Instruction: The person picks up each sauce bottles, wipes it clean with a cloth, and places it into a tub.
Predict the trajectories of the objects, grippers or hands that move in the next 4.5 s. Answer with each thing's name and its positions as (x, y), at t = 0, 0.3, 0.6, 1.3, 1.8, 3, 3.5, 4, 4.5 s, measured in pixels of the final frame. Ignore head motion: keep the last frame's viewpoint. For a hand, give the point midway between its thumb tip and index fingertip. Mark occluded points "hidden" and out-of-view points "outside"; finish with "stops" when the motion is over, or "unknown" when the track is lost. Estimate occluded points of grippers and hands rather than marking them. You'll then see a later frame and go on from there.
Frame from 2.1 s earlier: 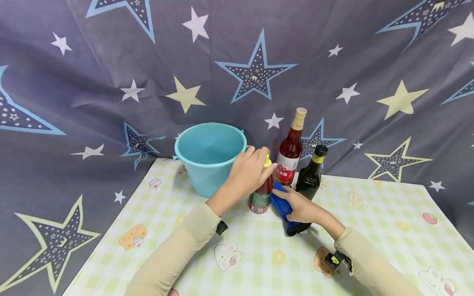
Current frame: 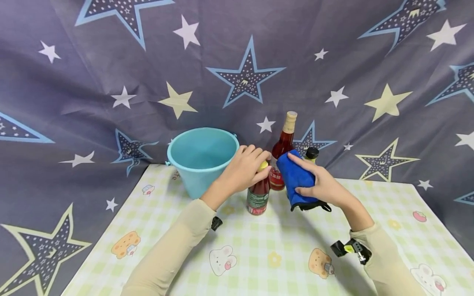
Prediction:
blue cloth with black trim: (298, 180) (291, 166) (284, 167) (280, 171) (279, 176) (278, 183) (278, 191) (276, 204) (276, 208)
right hand: (285, 171) (280, 158) (271, 159) (267, 163) (266, 168) (266, 175) (266, 184) (265, 197) (268, 201)

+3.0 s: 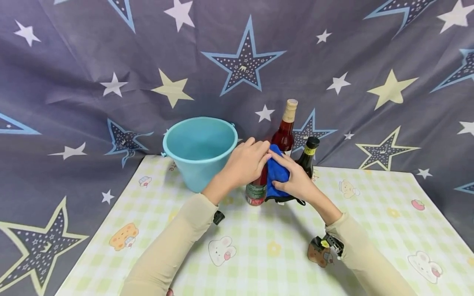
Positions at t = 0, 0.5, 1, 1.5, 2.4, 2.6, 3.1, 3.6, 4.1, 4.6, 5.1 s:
blue cloth with black trim: (278, 173) (277, 182) (275, 194) (275, 199) (279, 164) (278, 165) (276, 169) (277, 175) (277, 182) (274, 196) (276, 195)
right hand: (265, 166) (265, 174) (264, 188) (267, 191) (267, 156) (264, 157) (262, 160) (264, 167) (264, 174) (262, 189) (264, 188)

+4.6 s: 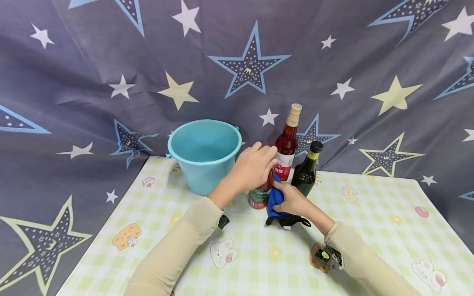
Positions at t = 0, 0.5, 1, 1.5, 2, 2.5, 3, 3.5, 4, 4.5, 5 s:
blue cloth with black trim: (276, 200) (278, 199) (285, 169) (279, 168) (278, 175) (278, 184) (275, 198) (275, 200) (282, 189) (288, 158) (284, 161)
right hand: (265, 193) (266, 191) (271, 161) (266, 160) (265, 168) (266, 176) (263, 191) (264, 194) (267, 182) (273, 151) (267, 153)

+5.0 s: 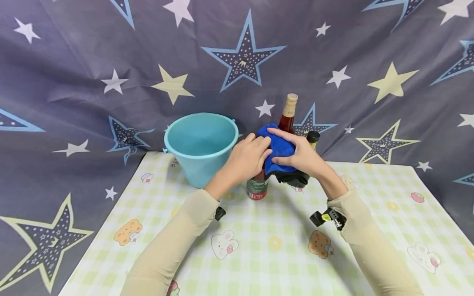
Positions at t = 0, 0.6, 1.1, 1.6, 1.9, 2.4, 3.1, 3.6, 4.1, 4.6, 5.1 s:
blue cloth with black trim: (281, 151) (280, 156) (277, 161) (278, 172) (277, 179) (278, 188) (282, 188) (288, 177) (281, 158) (274, 166) (276, 167)
right hand: (264, 145) (263, 149) (264, 155) (265, 163) (265, 171) (265, 180) (267, 180) (273, 168) (267, 149) (260, 159) (265, 163)

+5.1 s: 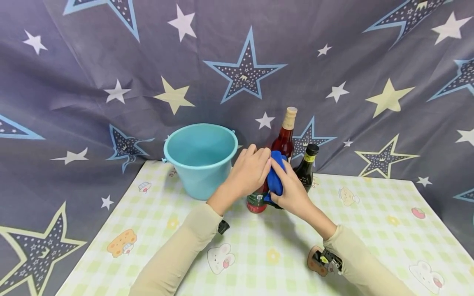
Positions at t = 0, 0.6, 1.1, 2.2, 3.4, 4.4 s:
blue cloth with black trim: (275, 179) (277, 180) (278, 191) (275, 209) (283, 169) (280, 181)
right hand: (264, 175) (266, 175) (265, 182) (265, 190) (269, 155) (266, 165)

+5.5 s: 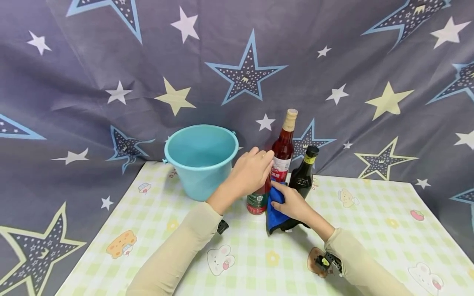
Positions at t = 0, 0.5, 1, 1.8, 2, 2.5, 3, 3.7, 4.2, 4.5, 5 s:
blue cloth with black trim: (276, 208) (277, 210) (286, 194) (287, 170) (283, 171) (280, 174) (279, 182) (277, 193) (275, 204) (274, 208) (274, 207)
right hand: (265, 190) (265, 194) (273, 182) (282, 154) (276, 154) (267, 165) (265, 173) (265, 182) (263, 192) (263, 196) (263, 196)

